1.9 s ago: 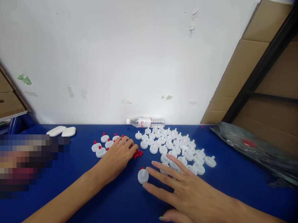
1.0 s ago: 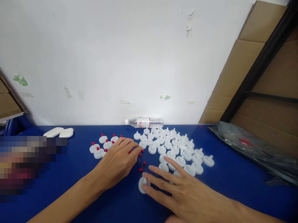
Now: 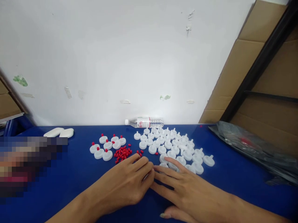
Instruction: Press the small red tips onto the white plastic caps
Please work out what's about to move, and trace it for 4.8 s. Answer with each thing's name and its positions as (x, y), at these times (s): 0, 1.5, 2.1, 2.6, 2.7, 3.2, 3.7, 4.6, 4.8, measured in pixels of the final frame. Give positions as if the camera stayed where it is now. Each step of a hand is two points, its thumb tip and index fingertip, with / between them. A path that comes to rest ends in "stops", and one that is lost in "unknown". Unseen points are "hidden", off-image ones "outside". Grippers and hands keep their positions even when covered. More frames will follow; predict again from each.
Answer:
white plastic spout cap: hidden (156, 175) (165, 178) (166, 181) (166, 181) (167, 182) (168, 185) (166, 188) (166, 190)
small red tip: hidden hidden hidden hidden (158, 173) (156, 178) (156, 183) (156, 185) (157, 187)
left hand: (150, 177)/(152, 173) (148, 175)/(153, 171) (149, 174)/(157, 168) (155, 176)/(159, 169) (156, 177)/(157, 171) (159, 181)/(153, 177) (159, 186)/(151, 186) (159, 187)/(149, 189) (159, 189)/(148, 191)
right hand: (162, 220)/(144, 184) (165, 206)/(149, 185) (169, 187)/(161, 189) (170, 190)/(161, 192) (170, 191)/(161, 193) (170, 193)/(165, 196) (172, 191)/(165, 197) (170, 196)/(161, 199) (167, 200)/(160, 201)

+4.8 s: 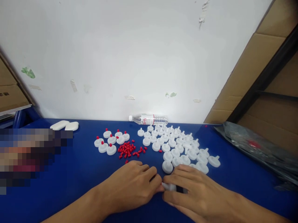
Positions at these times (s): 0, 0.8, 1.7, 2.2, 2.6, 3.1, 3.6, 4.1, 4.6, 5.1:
white plastic spout cap: (171, 187) (172, 183) (168, 182) (170, 182) (171, 183) (171, 184) (166, 184) (153, 192) hidden hidden
left hand: (164, 186)/(152, 187) (165, 183)/(156, 185) (167, 193)/(169, 185) (166, 185)/(161, 183) (163, 182)/(155, 189) (165, 185)/(155, 195) (159, 180)/(157, 184) (149, 188)/(145, 195) (147, 189)/(150, 192) (144, 188)/(151, 187)
right hand: (172, 198)/(164, 198) (179, 191)/(173, 192) (176, 193)/(172, 195) (178, 191)/(173, 192) (179, 190)/(176, 195) (182, 189)/(179, 199) (172, 195)/(172, 192) (171, 179)/(168, 181) stops

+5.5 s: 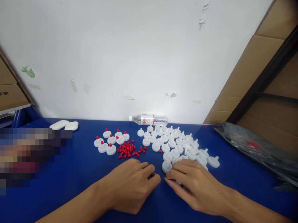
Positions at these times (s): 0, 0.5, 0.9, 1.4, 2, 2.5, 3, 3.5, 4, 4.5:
left hand: (148, 185)/(150, 187) (146, 182)/(148, 183) (147, 181)/(149, 183) (147, 177)/(148, 179) (147, 176)/(148, 178) (147, 176)/(148, 179) (147, 176)/(149, 178) (145, 174)/(147, 178) (138, 154)/(144, 156) (146, 171)/(144, 175)
right hand: (170, 180)/(167, 182) (170, 180)/(167, 184) (170, 179)/(167, 183) (169, 179)/(167, 183) (170, 181)/(166, 184) (170, 182)/(166, 184) (169, 182)/(166, 184) (169, 184)/(166, 185) (172, 178)/(165, 175) (172, 183)/(169, 175)

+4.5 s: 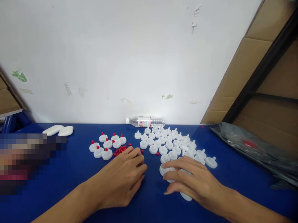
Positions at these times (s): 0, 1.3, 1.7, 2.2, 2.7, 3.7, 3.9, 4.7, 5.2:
white plastic spout cap: (171, 178) (162, 181) (165, 180) (169, 180) (170, 184) (173, 180) (173, 184) (167, 178) (145, 186)
small red tip: hidden hidden hidden (156, 173) (157, 178) (161, 180) (162, 181) hidden hidden
left hand: (143, 175)/(141, 180) (146, 175)/(153, 176) (148, 174)/(158, 175) (154, 173)/(164, 170) (150, 174)/(156, 187) (157, 177)/(158, 191) (156, 179)/(156, 194) (155, 171)/(159, 181) (142, 179)/(142, 186)
right hand: (169, 188)/(166, 179) (165, 188)/(158, 180) (169, 187)/(161, 181) (173, 187)/(166, 182) (177, 194)/(169, 187) (174, 188)/(168, 187) (173, 192)/(170, 192) (169, 195)/(164, 178) (166, 182)/(157, 171)

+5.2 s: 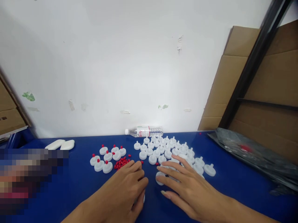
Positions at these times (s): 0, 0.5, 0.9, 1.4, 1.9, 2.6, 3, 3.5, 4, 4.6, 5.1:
white plastic spout cap: (144, 198) hidden hidden hidden (112, 194) stops
white plastic spout cap: (161, 178) (158, 188) (159, 188) (162, 196) (163, 194) (162, 185) (166, 184) (167, 191) (166, 192) (149, 187) hidden
small red tip: hidden hidden hidden hidden hidden hidden (155, 184) (158, 191) (157, 193) (147, 181) hidden
left hand: (141, 191)/(141, 199) (128, 180)/(133, 183) (133, 174)/(138, 175) (135, 172)/(136, 174) (155, 186)/(163, 190) (153, 186)/(159, 185) (156, 185)/(159, 182) (157, 192)/(157, 207) (156, 193)/(156, 209) (149, 181)/(148, 187) (134, 191)/(142, 191)
right hand: (165, 193)/(156, 183) (165, 197)/(156, 188) (165, 200)/(155, 193) (165, 203)/(156, 198) (163, 201)/(156, 197) (168, 191)/(158, 186) (170, 195)/(161, 182) (174, 200)/(168, 198) (172, 202)/(165, 202) (170, 194)/(161, 192) (166, 185)/(160, 182)

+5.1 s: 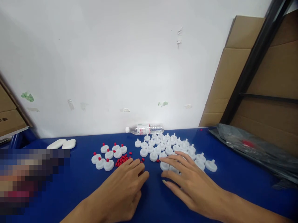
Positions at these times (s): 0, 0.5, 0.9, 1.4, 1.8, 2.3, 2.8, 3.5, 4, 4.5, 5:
white plastic spout cap: (165, 165) (161, 176) (162, 177) (164, 185) (165, 191) (165, 189) (168, 179) (170, 190) (168, 184) (155, 190) hidden
small red tip: hidden hidden hidden hidden hidden hidden (157, 179) (160, 188) (158, 182) hidden hidden
left hand: (136, 187)/(144, 187) (132, 176)/(132, 183) (135, 165)/(135, 167) (139, 164)/(141, 169) (156, 184)/(163, 186) (154, 185)/(161, 189) (155, 178)/(161, 181) (153, 189)/(158, 205) (155, 182)/(163, 185) (150, 186)/(154, 191) (143, 191)/(153, 186)
right hand: (168, 181)/(162, 178) (167, 191)/(159, 186) (165, 193)/(155, 181) (168, 191)/(157, 189) (169, 198)/(159, 198) (170, 190)/(158, 193) (176, 187)/(170, 185) (180, 201)/(174, 205) (174, 193)/(168, 195) (176, 190)/(164, 193) (170, 180)/(161, 178)

